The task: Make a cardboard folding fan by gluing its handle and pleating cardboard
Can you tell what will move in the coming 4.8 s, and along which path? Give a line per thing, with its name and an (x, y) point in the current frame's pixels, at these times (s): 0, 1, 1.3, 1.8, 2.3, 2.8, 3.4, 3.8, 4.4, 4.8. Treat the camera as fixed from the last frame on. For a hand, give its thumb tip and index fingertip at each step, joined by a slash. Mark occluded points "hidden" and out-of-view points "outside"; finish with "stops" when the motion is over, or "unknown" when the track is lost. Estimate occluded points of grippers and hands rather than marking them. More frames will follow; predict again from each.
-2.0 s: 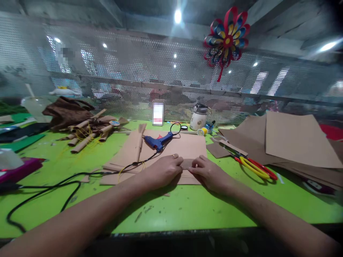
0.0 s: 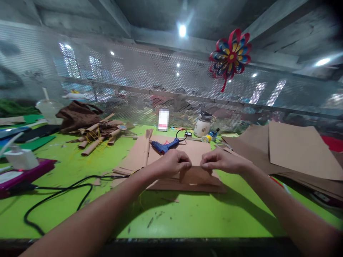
small brown cardboard piece: (196, 174) (194, 182) (193, 181) (194, 180) (194, 180) (194, 180) (192, 177) (192, 186) (196, 178) (199, 179)
left hand: (190, 166)/(190, 170) (192, 174)/(190, 175) (191, 173)/(190, 176) (183, 177)/(188, 180) (186, 181)/(187, 182) (186, 180)/(187, 181) (188, 165)/(190, 170) (199, 174)/(186, 182) (195, 173)/(190, 179) (194, 174)/(193, 179)
right hand: (203, 169)/(205, 173) (197, 175)/(197, 177) (199, 175)/(197, 177) (201, 177)/(199, 180) (200, 183)/(200, 181) (204, 182)/(201, 183) (201, 176)/(201, 180) (201, 177)/(198, 178) (201, 168)/(199, 169) (202, 170)/(203, 176)

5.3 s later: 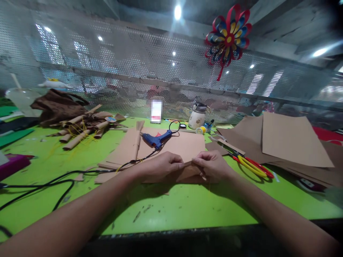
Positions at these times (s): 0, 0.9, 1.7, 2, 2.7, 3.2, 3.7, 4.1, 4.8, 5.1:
small brown cardboard piece: (189, 171) (186, 172) (186, 170) (185, 168) (187, 173) (187, 174) (186, 171) (186, 168) (189, 163) (186, 165)
left hand: (186, 167)/(180, 174) (182, 168)/(174, 175) (177, 166)/(170, 169) (177, 161)/(170, 167) (183, 168)/(183, 170) (182, 169)/(177, 172) (183, 168)/(178, 171) (180, 166)/(178, 168) (184, 161)/(183, 161) (181, 167)/(180, 171)
right hand: (192, 159)/(196, 167) (191, 165)/(193, 170) (193, 162)/(195, 167) (193, 161)/(195, 166) (189, 166)/(191, 172) (189, 168)/(196, 176) (191, 166)/(195, 172) (194, 159)/(200, 167) (195, 160)/(193, 162) (193, 168)/(192, 173)

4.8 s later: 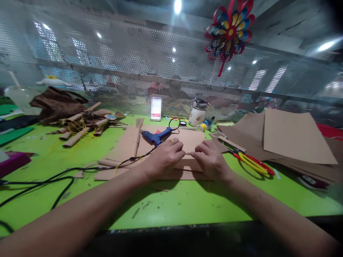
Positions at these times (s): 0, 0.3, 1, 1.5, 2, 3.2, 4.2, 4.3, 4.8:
small brown cardboard piece: (188, 160) (185, 162) (184, 163) (183, 162) (184, 163) (186, 163) (185, 163) (186, 163) (184, 154)
left hand: (184, 158)/(182, 158) (180, 164)/(179, 168) (177, 163)/(177, 165) (175, 162)/(174, 164) (183, 164)/(185, 165) (180, 167)/(178, 170) (177, 166)/(176, 168) (177, 165)/(177, 166) (174, 156)/(177, 157)
right hand: (195, 157)/(192, 159) (192, 165)/(192, 170) (191, 163)/(190, 164) (192, 163)/(190, 165) (191, 163)/(190, 165) (196, 170)/(194, 175) (192, 168)/(190, 171) (192, 168)/(192, 170) (192, 153)/(190, 156)

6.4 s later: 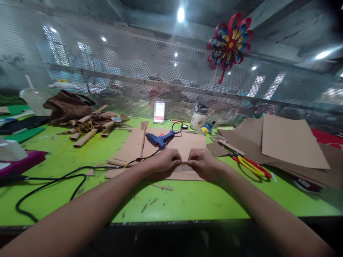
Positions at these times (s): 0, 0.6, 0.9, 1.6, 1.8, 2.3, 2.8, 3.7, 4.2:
left hand: (181, 162)/(181, 165) (181, 163)/(182, 164) (181, 163)/(182, 165) (181, 163)/(182, 165) (181, 163)/(182, 165) (180, 162)/(182, 165) (181, 164)/(180, 168) (178, 166)/(175, 168) (178, 167)/(176, 169)
right hand: (188, 163)/(189, 165) (189, 164)/(190, 165) (191, 165)/(190, 166) (191, 164)/(190, 166) (192, 164)/(190, 167) (196, 162)/(190, 167) (195, 163)/(191, 166) (193, 167)/(192, 168) (193, 169)/(193, 171)

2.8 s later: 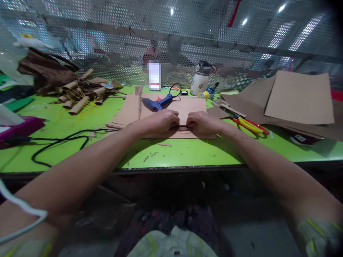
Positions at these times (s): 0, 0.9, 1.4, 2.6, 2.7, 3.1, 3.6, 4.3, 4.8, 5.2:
left hand: (177, 125)/(177, 129) (174, 127)/(171, 129) (174, 127)/(172, 130) (177, 126)/(174, 126) (177, 125)/(174, 126) (176, 125)/(172, 128) (174, 127)/(172, 129) (173, 126)/(170, 128) (174, 128)/(171, 130) (173, 130)/(170, 132)
right hand: (191, 124)/(187, 128) (189, 128)/(188, 129) (189, 129)/(189, 131) (181, 126)/(183, 128) (181, 126)/(183, 127) (182, 127)/(183, 129) (190, 128)/(187, 128) (187, 125)/(188, 126) (188, 128)/(189, 129) (190, 128)/(190, 131)

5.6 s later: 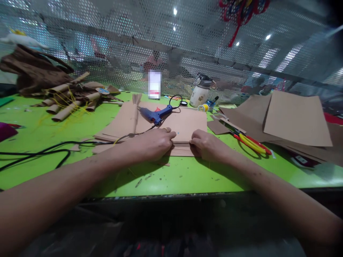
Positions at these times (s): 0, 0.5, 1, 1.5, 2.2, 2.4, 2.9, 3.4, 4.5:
left hand: (169, 153)/(167, 151) (170, 148)/(167, 151) (177, 141)/(174, 143) (176, 141)/(174, 143) (177, 144)/(177, 146) (180, 145)/(178, 147) (182, 145)/(176, 148) (181, 146)/(177, 150) (178, 147)/(174, 150)
right hand: (195, 146)/(196, 151) (190, 134)/(190, 136) (185, 141)/(187, 142) (184, 142)/(183, 145) (182, 144)/(183, 147) (183, 144)/(183, 148) (184, 144)/(182, 147) (184, 147)/(183, 150) (190, 146)/(189, 150)

